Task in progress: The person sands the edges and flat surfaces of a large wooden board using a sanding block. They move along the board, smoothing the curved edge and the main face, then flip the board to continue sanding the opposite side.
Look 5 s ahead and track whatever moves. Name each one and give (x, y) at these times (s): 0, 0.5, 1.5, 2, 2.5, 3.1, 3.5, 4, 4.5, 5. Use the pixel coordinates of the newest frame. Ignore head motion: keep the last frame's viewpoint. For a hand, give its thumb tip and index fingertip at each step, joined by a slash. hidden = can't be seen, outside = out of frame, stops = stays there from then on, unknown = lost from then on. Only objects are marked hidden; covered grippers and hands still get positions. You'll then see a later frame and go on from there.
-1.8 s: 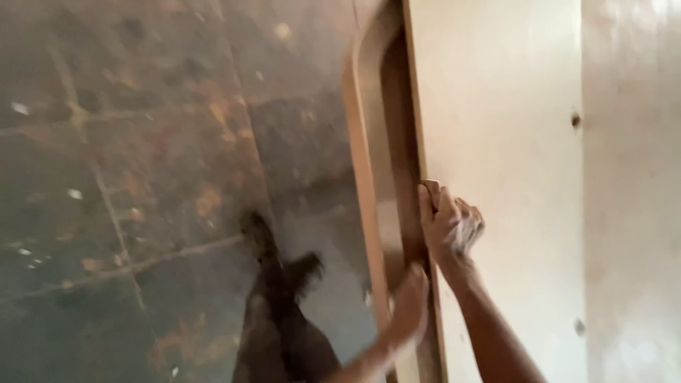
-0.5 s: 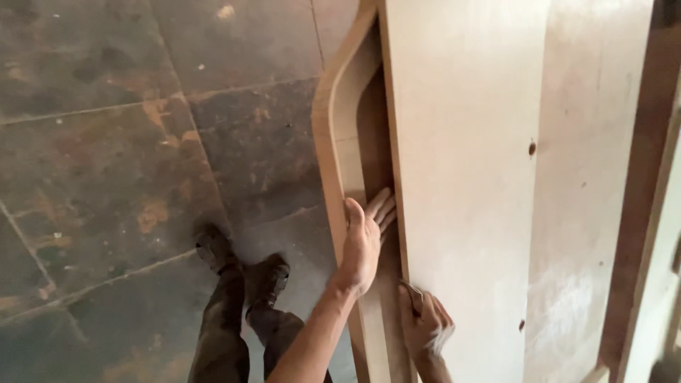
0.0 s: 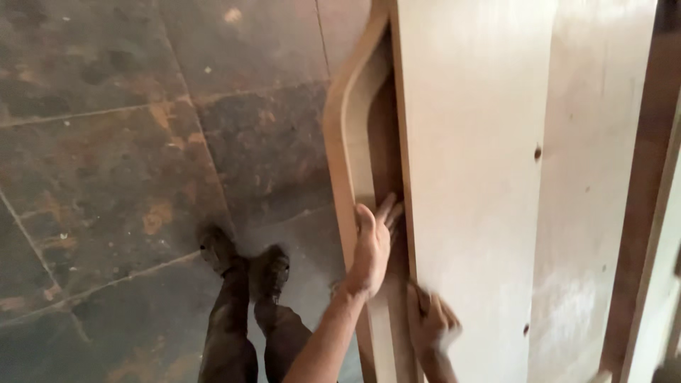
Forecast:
small brown piece of sandpaper: (420, 297) (417, 247) (412, 186) (412, 198) (400, 53) (398, 45) (399, 44) (402, 14) outside outside
left hand: (362, 211)/(393, 196) (354, 210)/(387, 197) (341, 133)/(390, 141) (331, 121)/(383, 126) (342, 142)/(376, 150) (363, 82)/(396, 115) (313, 17)/(360, 72) outside/(342, 20) outside outside
right hand: (409, 286)/(413, 288) (402, 234)/(405, 231) (401, 166)/(404, 168) (400, 185)/(405, 185) (388, 41)/(398, 55) (384, 34)/(390, 30) (384, 31)/(390, 29) (382, 8)/(389, 10) (367, 36)/outside outside

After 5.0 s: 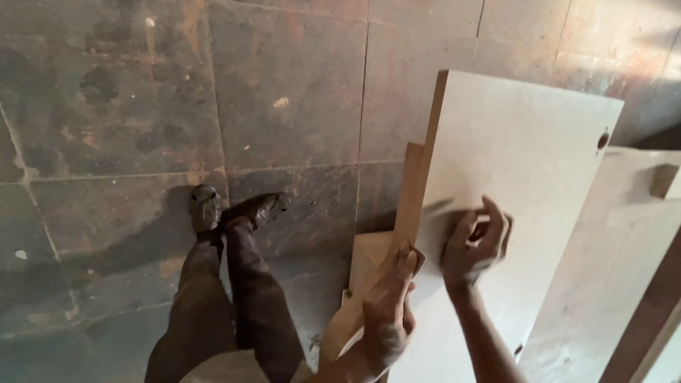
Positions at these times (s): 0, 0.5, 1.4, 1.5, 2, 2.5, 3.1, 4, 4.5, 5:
small brown piece of sandpaper: (413, 259) (428, 202) (447, 92) (457, 76) (450, 163) (446, 186) (466, 150) (427, 272) (417, 302) (414, 293)
left hand: (402, 270)/(406, 243) (418, 209)/(428, 177) (429, 116)/(445, 93) (427, 106)/(447, 69) (432, 179)/(449, 150) (422, 197)/(449, 170) (437, 158)/(480, 132) (396, 286)/(435, 267) (391, 317)/(424, 296) (413, 285)/(413, 282)
right hand: (478, 214)/(485, 199) (475, 217)/(476, 205) (473, 216)/(469, 206) (471, 216)/(468, 205) (479, 211)/(475, 203) (485, 215)/(482, 208) (477, 217)/(476, 210) (476, 221)/(477, 216) (482, 213)/(480, 208) (444, 315)/(441, 290)

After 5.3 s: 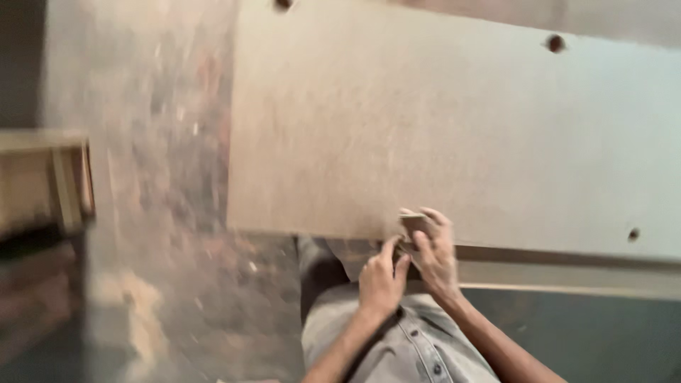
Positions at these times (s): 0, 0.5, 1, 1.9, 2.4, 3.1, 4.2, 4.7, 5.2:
small brown piece of sandpaper: (414, 228) (439, 285) (422, 254) (357, 270) (303, 254) (326, 262) (440, 281) hidden hidden
left hand: (407, 253)/(398, 237) (406, 182)/(439, 172) (439, 181)/(460, 164) (431, 188)/(459, 170) (421, 229)/(451, 233) (432, 226)/(458, 231) (445, 216)/(469, 217) (452, 221)/(479, 219) (535, 240)/(569, 233)
right hand: (419, 232)/(421, 212) (435, 293)/(449, 283) (401, 256)/(430, 251) (316, 225)/(362, 269) (257, 217)/(309, 256) (272, 227)/(333, 264) (427, 247)/(461, 279) (492, 259)/(521, 285) (539, 258)/(572, 288)

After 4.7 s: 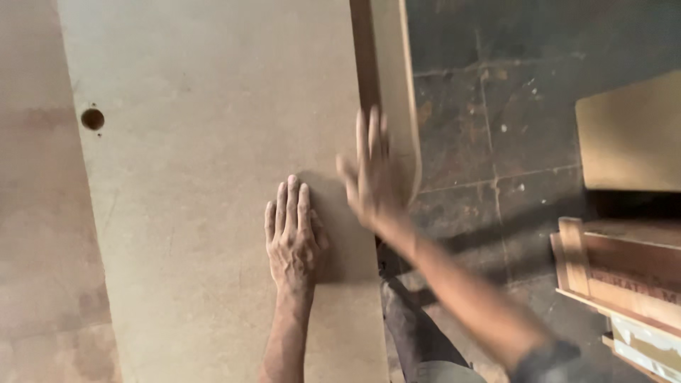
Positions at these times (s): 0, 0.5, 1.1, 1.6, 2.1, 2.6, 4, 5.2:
left hand: (309, 210)/(302, 182) (313, 111)/(298, 76) (308, 99)/(298, 67) (313, 63)/(294, 24) outside outside outside outside
right hand: (341, 161)/(365, 116) (334, 98)/(360, 52) (330, 24)/outside (337, 102)/(360, 56) outside (337, 43)/outside outside outside

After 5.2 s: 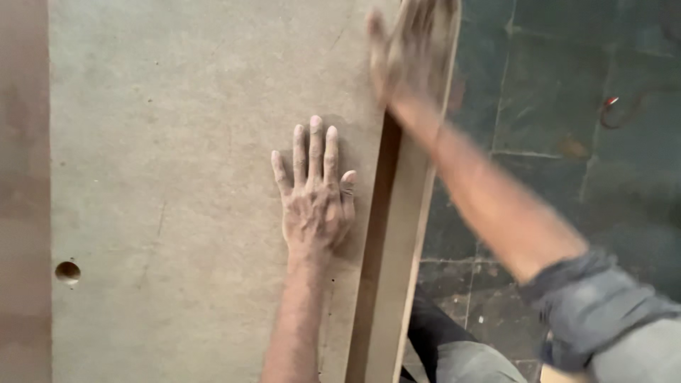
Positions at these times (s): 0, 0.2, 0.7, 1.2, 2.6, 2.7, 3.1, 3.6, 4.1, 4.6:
left hand: (347, 168)/(325, 127) (323, 165)/(300, 123) (326, 159)/(306, 122) outside outside outside outside outside (248, 115)/(235, 88) (227, 177)/(218, 161)
right hand: (367, 45)/outside (342, 223)/(376, 176) (358, 88)/(403, 36) outside outside outside outside outside outside outside

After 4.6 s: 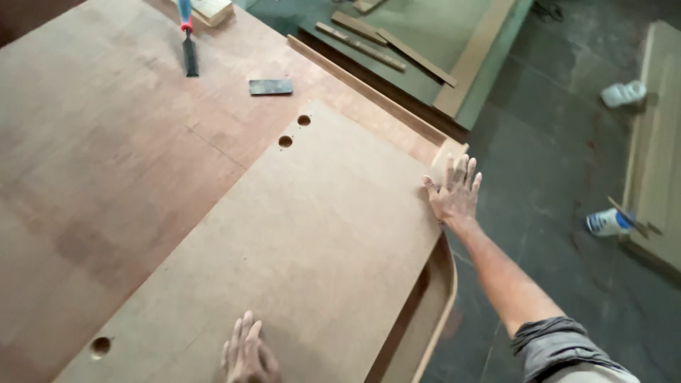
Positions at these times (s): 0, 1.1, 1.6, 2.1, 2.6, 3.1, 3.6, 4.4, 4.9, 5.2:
small brown piece of sandpaper: hidden hidden hidden (303, 108) (312, 103) (253, 169) (296, 119) (319, 102) (240, 173) (317, 93)
left hand: (257, 336)/(258, 321) (234, 242)/(210, 241) (228, 244)/(208, 242) (230, 245)/(209, 244) (230, 244)/(209, 244) (230, 245)/(206, 248) (231, 240)/(212, 239) (226, 227)/(190, 223) (206, 225)/(175, 223) (207, 228)/(174, 226)
right hand: (424, 178)/(452, 152) (277, 119)/(261, 89) (245, 166)/(227, 140) (299, 111)/(302, 105) (319, 97)/(307, 100) (256, 164)/(246, 170) (303, 117)/(292, 121) (321, 101)/(314, 103) (262, 171)/(242, 170) (322, 87)/(312, 94)

